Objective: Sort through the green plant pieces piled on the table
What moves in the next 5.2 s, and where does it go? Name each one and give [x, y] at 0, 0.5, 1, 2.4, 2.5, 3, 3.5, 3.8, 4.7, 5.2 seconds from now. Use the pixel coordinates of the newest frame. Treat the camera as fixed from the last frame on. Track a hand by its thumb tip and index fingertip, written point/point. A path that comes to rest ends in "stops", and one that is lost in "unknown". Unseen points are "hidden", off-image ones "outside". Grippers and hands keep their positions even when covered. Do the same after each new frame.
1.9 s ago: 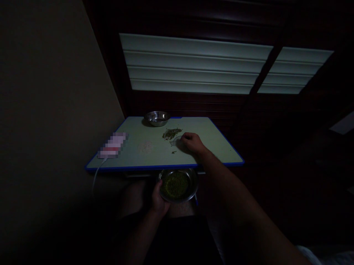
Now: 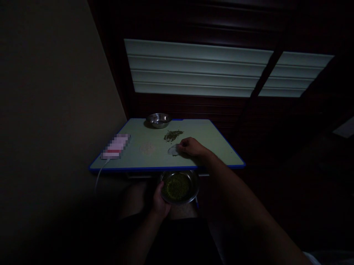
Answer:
clear plastic scraper: [174, 150] [173, 156] [174, 161] [179, 138] [179, 138] [178, 139] [173, 140] [174, 140] [174, 141] [172, 142]
right hand: [179, 149]/[181, 149] [179, 156]/[180, 157] [180, 160]/[181, 161] [182, 139]/[182, 137] [183, 139]/[182, 138] [180, 140]/[179, 139] [178, 141]/[177, 140] stops

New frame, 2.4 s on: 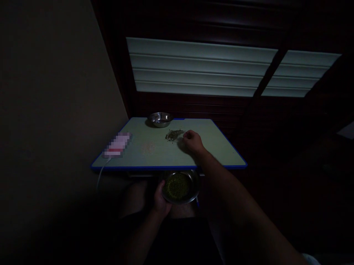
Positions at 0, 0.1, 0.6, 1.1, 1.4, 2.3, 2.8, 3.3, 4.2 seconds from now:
clear plastic scraper: [180, 138] [180, 137] [179, 138] [174, 140] [175, 139] [175, 140] [173, 141] [172, 144] [172, 152]
right hand: [183, 138]/[183, 137] [184, 138]/[183, 137] [181, 139]/[180, 139] [179, 141]/[178, 140] [180, 140]/[179, 139] [180, 141]/[179, 140] [179, 141]/[178, 141] [178, 143]/[177, 144] [177, 152]/[178, 151]

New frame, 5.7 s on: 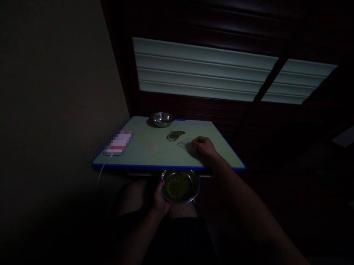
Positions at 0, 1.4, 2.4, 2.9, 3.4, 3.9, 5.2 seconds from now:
clear plastic scraper: [185, 144] [163, 144] [164, 137] [182, 132] [184, 133] [181, 135] [188, 136]
right hand: [192, 143]/[192, 145] [166, 147]/[169, 147] [166, 139]/[167, 140] [185, 136]/[186, 133] [189, 137]/[188, 135] [186, 139]/[184, 137] [193, 139]/[190, 137]

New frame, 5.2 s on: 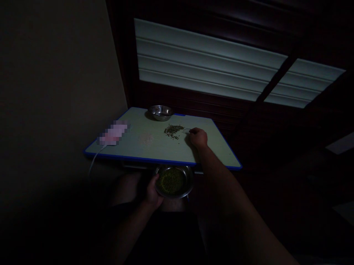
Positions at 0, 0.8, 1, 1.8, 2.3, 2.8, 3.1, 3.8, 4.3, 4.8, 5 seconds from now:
clear plastic scraper: [186, 132] [182, 136] [182, 137] [187, 135] [188, 136] [181, 138] [180, 139] [175, 148] [173, 154] [173, 155] [172, 157]
right hand: [191, 135]/[188, 132] [186, 137]/[183, 136] [186, 137]/[184, 136] [193, 132]/[191, 132] [194, 134]/[192, 133] [186, 137]/[186, 136] [183, 139]/[184, 137] [177, 147]/[178, 145] [177, 153]/[177, 150] [177, 155]/[179, 153] [177, 157]/[179, 154]

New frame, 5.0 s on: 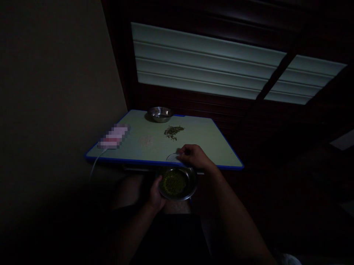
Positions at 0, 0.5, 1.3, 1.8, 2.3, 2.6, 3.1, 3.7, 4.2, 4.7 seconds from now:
clear plastic scraper: [173, 158] [180, 146] [186, 129] [181, 133] [180, 134] [180, 135] [180, 136] [179, 135] [179, 136] [181, 137]
right hand: [178, 158]/[180, 155] [185, 143]/[186, 144] [188, 134]/[189, 131] [186, 136]/[185, 135] stops

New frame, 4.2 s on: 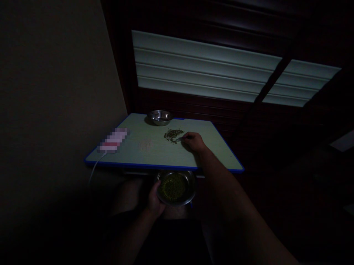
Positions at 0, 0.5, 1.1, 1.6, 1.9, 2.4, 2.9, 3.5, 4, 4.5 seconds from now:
clear plastic scraper: [179, 139] [181, 140] [182, 139] [179, 141] [178, 140] [176, 146] [185, 144] [175, 149] [171, 158] [171, 162]
right hand: [183, 140]/[183, 140] [185, 139]/[184, 139] [188, 139]/[186, 137] [185, 141]/[182, 139] [182, 141]/[180, 137] [179, 146]/[175, 141] [189, 145]/[188, 141] [181, 152]/[180, 148] [178, 159]/[175, 155] [178, 164]/[175, 158]

